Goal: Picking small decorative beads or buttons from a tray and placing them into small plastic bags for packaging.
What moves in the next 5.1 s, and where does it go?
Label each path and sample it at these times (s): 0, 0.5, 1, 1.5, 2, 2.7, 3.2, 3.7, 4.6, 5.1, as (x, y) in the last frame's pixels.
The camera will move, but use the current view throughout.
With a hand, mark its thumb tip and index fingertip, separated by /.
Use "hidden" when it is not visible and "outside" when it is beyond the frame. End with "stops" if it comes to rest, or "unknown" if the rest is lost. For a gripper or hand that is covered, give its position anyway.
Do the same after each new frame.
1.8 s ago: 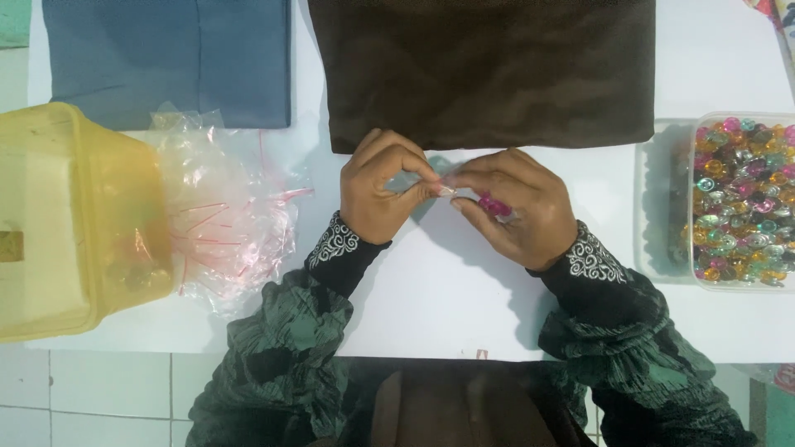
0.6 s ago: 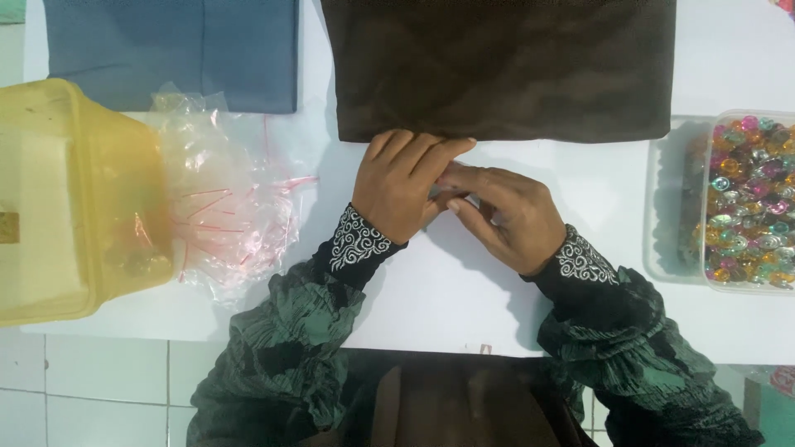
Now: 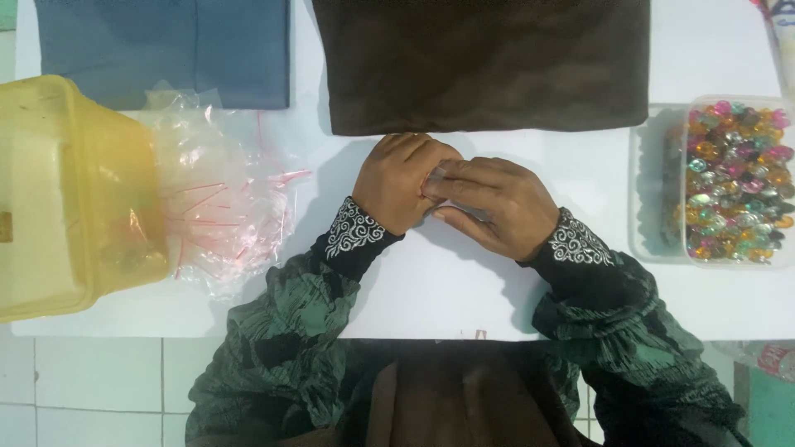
small clear zip bag: (434, 181) (436, 177) (453, 193) (450, 195) (450, 188) (448, 184) (445, 180) (437, 177) (435, 179) (427, 167)
bunch of pink buttons: (500, 184) (500, 184) (500, 187) (483, 197) (498, 187) (494, 195) (480, 201) (480, 201) (480, 201) (467, 192)
left hand: (458, 176)/(452, 162) (470, 188)/(473, 183) (484, 206)/(482, 191) (477, 205)/(466, 196) (480, 197)/(473, 194) (478, 195)/(476, 182) (477, 181)/(458, 179) (473, 184)/(467, 173) (469, 186)/(456, 184) (463, 174)/(460, 160)
right hand: (432, 207)/(426, 188) (536, 200)/(539, 159) (521, 183)/(512, 169) (469, 195)/(454, 183) (499, 164)/(483, 162) (506, 175)/(499, 174) (462, 171)/(451, 173) (488, 201)/(475, 189) (452, 177)/(438, 178) (467, 189)/(459, 182)

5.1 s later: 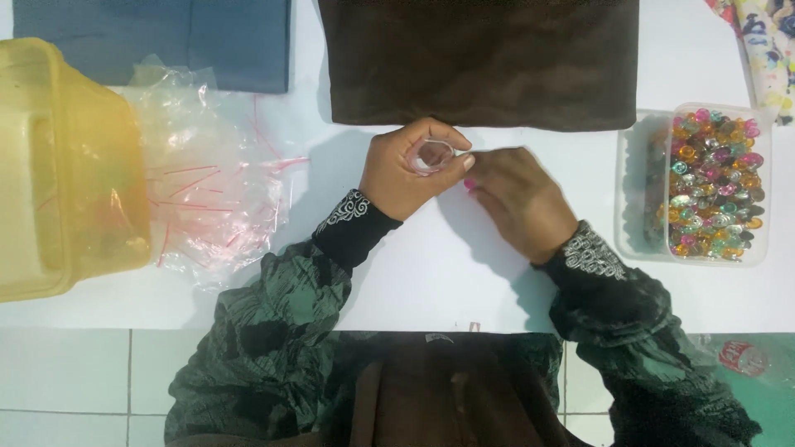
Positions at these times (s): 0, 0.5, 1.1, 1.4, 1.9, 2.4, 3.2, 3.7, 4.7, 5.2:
small clear zip bag: (431, 155) (436, 160) (437, 162) (476, 133) (476, 135) (477, 148) (467, 161) (463, 149) (474, 155) (450, 157)
bunch of pink buttons: (470, 183) (434, 159) (453, 166) (463, 170) (468, 160) (477, 173) (467, 172) (460, 167) (464, 187) (441, 187)
left hand: (467, 163)/(464, 149) (466, 166)/(465, 154) (474, 169)/(471, 132) (467, 147)/(476, 127) (480, 174)/(479, 142) (479, 175)/(478, 151) (471, 140)/(467, 141) (458, 118)/(465, 131) (467, 162)/(471, 153) (437, 157)/(447, 152)
right hand: (469, 180)/(461, 172) (485, 156)/(479, 161) (444, 163)/(454, 158) (507, 116)/(506, 114) (507, 115)/(503, 114) (498, 122)/(498, 124) (484, 142)/(482, 144) (498, 127)/(483, 134) (498, 134)/(504, 132) (482, 130)/(495, 125)

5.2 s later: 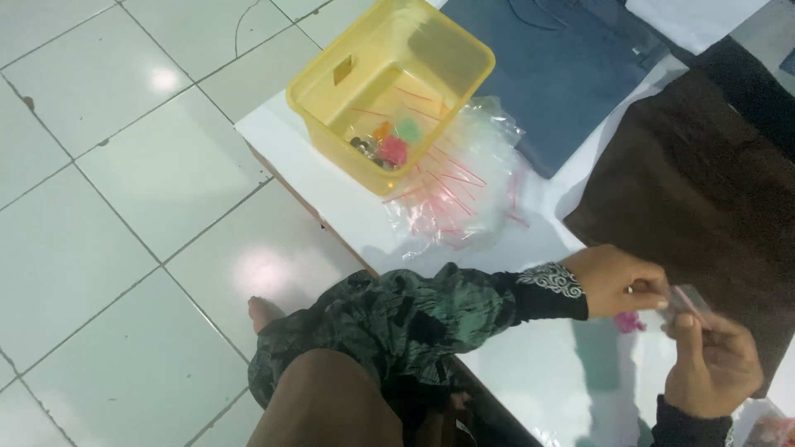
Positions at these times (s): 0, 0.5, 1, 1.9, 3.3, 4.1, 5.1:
small clear zip bag: (658, 310) (459, 89) (396, 123) hidden hidden hidden hidden
bunch of pink buttons: (629, 323) (435, 116) (390, 130) hidden hidden hidden hidden
left hand: (663, 304)/(661, 306) (454, 72)/(467, 75) (405, 100)/(407, 40) unknown
right hand: (687, 312)/(694, 316) (510, 91)/(521, 77) (450, 75)/(444, 58) (620, 373)/(646, 349) outside outside outside

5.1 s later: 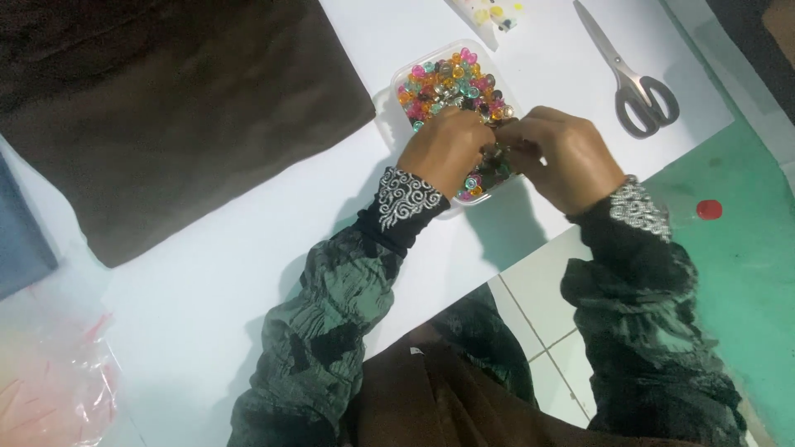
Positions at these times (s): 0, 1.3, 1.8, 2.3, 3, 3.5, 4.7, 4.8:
bunch of silver buttons: hidden hidden (242, 236) (193, 254) (190, 244) (163, 243) hidden hidden
left hand: (487, 151)/(486, 141) (477, 113)/(487, 97) (299, 214)/(301, 195) (232, 238)/(240, 218) (260, 244)/(238, 239) (242, 241)/(233, 229) (370, 178)/(374, 162) (407, 150)/(423, 130)
right hand: (509, 154)/(499, 138) (476, 148)/(470, 131) (342, 219)/(334, 213) (267, 244)/(240, 234) (257, 250)/(235, 240) (249, 229)/(233, 217) (478, 140)/(476, 132) (481, 143)/(475, 134)

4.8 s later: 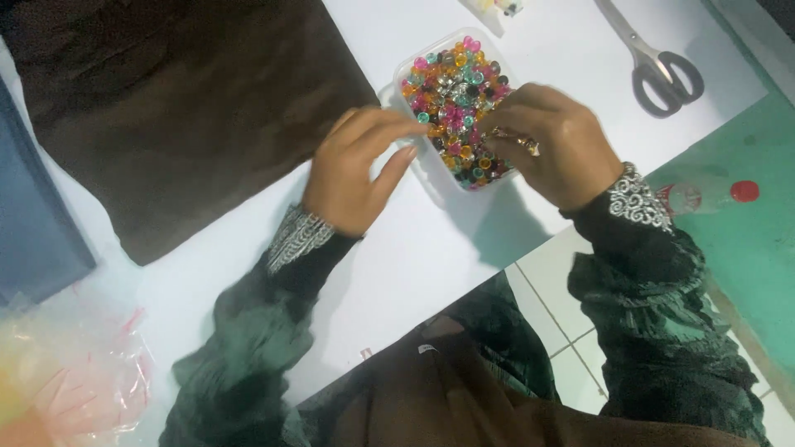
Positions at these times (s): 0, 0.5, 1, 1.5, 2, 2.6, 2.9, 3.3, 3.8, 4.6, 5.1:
left hand: (409, 147)/(424, 126) (450, 118)/(453, 92) (443, 67)/(458, 52) (452, 52)/(465, 39) (458, 53)/(459, 34) (441, 57)/(451, 29) (377, 118)/(376, 79) (237, 230)/(239, 207) (233, 236)/(244, 204) (296, 264)/(251, 195) (322, 218)/(313, 177)
right hand: (485, 136)/(478, 127) (474, 160)/(464, 146) (462, 111)/(444, 104) (475, 105)/(469, 91) (493, 71)/(476, 64) (499, 71)/(477, 58) (454, 109)/(434, 90) (294, 212)/(268, 218) (286, 221)/(262, 221) (289, 237)/(267, 224) (414, 114)/(397, 107)

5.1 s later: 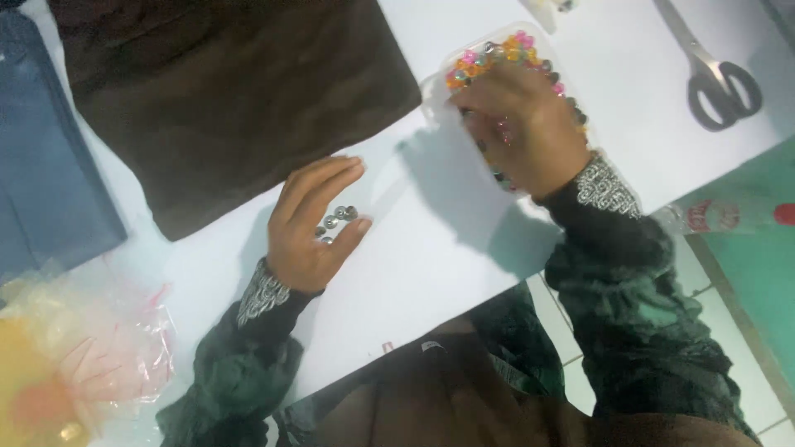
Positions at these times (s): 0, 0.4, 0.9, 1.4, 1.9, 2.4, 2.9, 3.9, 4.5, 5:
bunch of silver buttons: (334, 222) (334, 222) (334, 222) (334, 222) (334, 222) (334, 222) (334, 222) (321, 225) (312, 225) (294, 227)
left hand: (369, 213)/(363, 170) (476, 119)/(491, 120) (508, 107)/(494, 122) (503, 134)/(507, 127) (506, 124)/(504, 117) (490, 121)/(493, 109) (268, 213)/(267, 209) (284, 226)/(283, 210) (290, 222)/(286, 228) (267, 215)/(267, 218)
right hand: (468, 112)/(451, 105) (510, 90)/(493, 83) (522, 83)/(508, 81) (534, 100)/(521, 95) (526, 91)/(520, 96) (534, 76)/(522, 87) (359, 197)/(355, 193) (327, 196)/(320, 191) (318, 193)/(315, 190) (322, 195)/(322, 189)

